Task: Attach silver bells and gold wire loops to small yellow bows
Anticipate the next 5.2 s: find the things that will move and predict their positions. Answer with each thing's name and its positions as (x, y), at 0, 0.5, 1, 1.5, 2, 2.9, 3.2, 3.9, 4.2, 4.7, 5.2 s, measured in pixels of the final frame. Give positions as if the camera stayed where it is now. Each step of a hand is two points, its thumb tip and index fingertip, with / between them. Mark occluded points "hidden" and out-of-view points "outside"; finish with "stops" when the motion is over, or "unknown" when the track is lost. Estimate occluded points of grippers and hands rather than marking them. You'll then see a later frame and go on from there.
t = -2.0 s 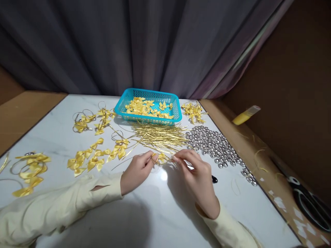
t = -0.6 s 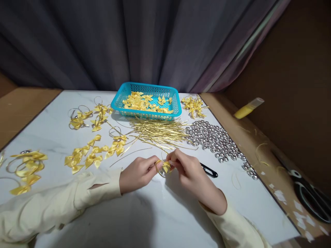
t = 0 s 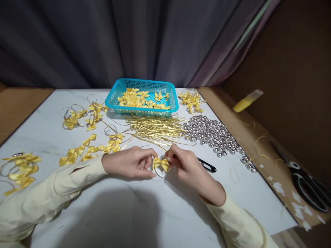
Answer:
small yellow bow with gold wire loop: (160, 165) (158, 167) (159, 167) (159, 167) (159, 168) (157, 152) (157, 153) (158, 159) stops
left hand: (155, 176)/(155, 166) (157, 159)/(148, 174) (161, 167)/(150, 176) (158, 170)/(149, 177) (160, 168)/(148, 179) (156, 151)/(154, 166) (157, 153)/(155, 168) (158, 159)/(155, 173) (159, 159)/(155, 173) (158, 160)/(156, 173) (161, 157)/(156, 171)
right hand: (176, 164)/(173, 163) (172, 164)/(170, 165) (171, 165)/(169, 166) (169, 164)/(169, 165) (167, 162)/(168, 166) (169, 161)/(169, 167) (170, 160)/(168, 166) (170, 165)/(167, 173) (171, 168)/(164, 173) (172, 168)/(166, 177) (172, 168)/(166, 176)

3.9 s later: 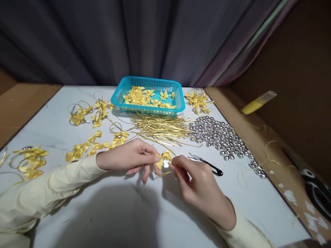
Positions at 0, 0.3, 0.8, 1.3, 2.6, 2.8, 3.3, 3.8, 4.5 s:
small yellow bow with gold wire loop: (163, 159) (164, 159) (164, 159) (165, 157) (165, 153) (165, 155) (165, 155) (166, 153) (165, 148)
left hand: (164, 159)/(160, 174) (165, 159)/(160, 174) (164, 160)/(161, 173) (167, 158)/(161, 171) (164, 154)/(152, 167) (163, 155)/(153, 167) (163, 156)/(159, 169) (163, 154)/(153, 168) (162, 150)/(147, 167)
right hand: (177, 167)/(173, 175) (177, 169)/(169, 174) (178, 170)/(171, 178) (178, 169)/(171, 177) (178, 168)/(171, 173) (177, 168)/(171, 175) (175, 168)/(171, 176) (174, 168)/(170, 177) (171, 161)/(165, 168)

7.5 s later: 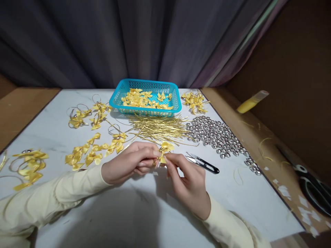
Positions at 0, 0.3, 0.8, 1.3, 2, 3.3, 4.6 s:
small yellow bow with gold wire loop: (164, 151) (163, 150) (160, 146) (160, 156) (160, 160) stops
left hand: (161, 153)/(153, 163) (161, 153)/(154, 165) (156, 146)/(147, 157) (157, 156)/(143, 163) (159, 162)/(146, 170) (159, 151)/(151, 175) (158, 156)/(155, 166)
right hand: (170, 161)/(163, 163) (169, 162)/(163, 164) (179, 156)/(177, 162) (187, 148)/(188, 136) (170, 161)/(167, 160) (167, 158)/(168, 158) (167, 155)/(165, 157)

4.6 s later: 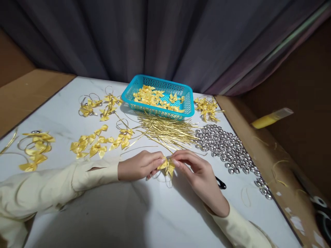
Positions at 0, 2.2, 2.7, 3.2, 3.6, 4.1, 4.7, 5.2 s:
small yellow bow with gold wire loop: (167, 166) (160, 142) (160, 142) (160, 143) (162, 147) (164, 155) (163, 154) (166, 159)
left hand: (165, 160)/(160, 170) (155, 138)/(149, 149) (155, 138)/(150, 149) (155, 140)/(150, 152) (157, 144)/(152, 155) (158, 152)/(156, 159) (157, 151)/(154, 158) (160, 156)/(157, 162)

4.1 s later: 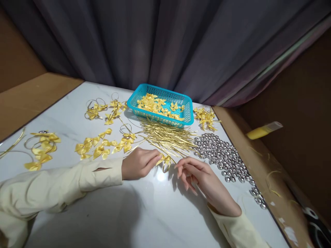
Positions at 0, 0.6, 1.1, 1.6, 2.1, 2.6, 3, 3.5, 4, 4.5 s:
small yellow bow with gold wire loop: (164, 160) (164, 159) (166, 164) (168, 168) (168, 171) (168, 172) (169, 176) (168, 177) (167, 178) (166, 180)
left hand: (159, 157)/(156, 164) (159, 156)/(156, 163) (161, 161)/(158, 167) (162, 167)/(161, 171) (160, 167)/(159, 175) (163, 168)/(162, 172) (165, 177)/(166, 175) (160, 173)/(164, 176) (155, 180)/(165, 182) (166, 175)/(154, 173)
right hand: (182, 162)/(177, 167) (187, 159)/(177, 159) (172, 165)/(172, 170) (167, 170)/(168, 180) (178, 178)/(173, 184) (174, 176)/(176, 184) (173, 176)/(174, 185) (174, 177)/(176, 186) (171, 176)/(173, 184) (172, 180)/(173, 190)

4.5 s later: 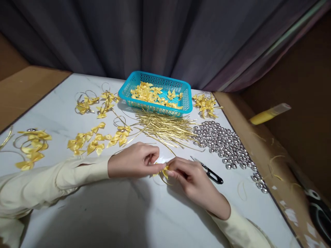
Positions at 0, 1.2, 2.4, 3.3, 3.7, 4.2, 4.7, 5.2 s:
left hand: (163, 167)/(151, 165) (156, 165)/(155, 167) (159, 170)/(155, 179) (163, 164)/(160, 169) (160, 167)/(159, 173) (161, 167)/(160, 172) (169, 154)/(158, 171) (167, 165)/(164, 171)
right hand: (169, 170)/(171, 181) (168, 169)/(171, 178) (167, 169)/(169, 177) (168, 161)/(170, 166) (166, 164)/(167, 159) (162, 162)/(164, 165) (168, 161)/(170, 165) (168, 162)/(171, 166)

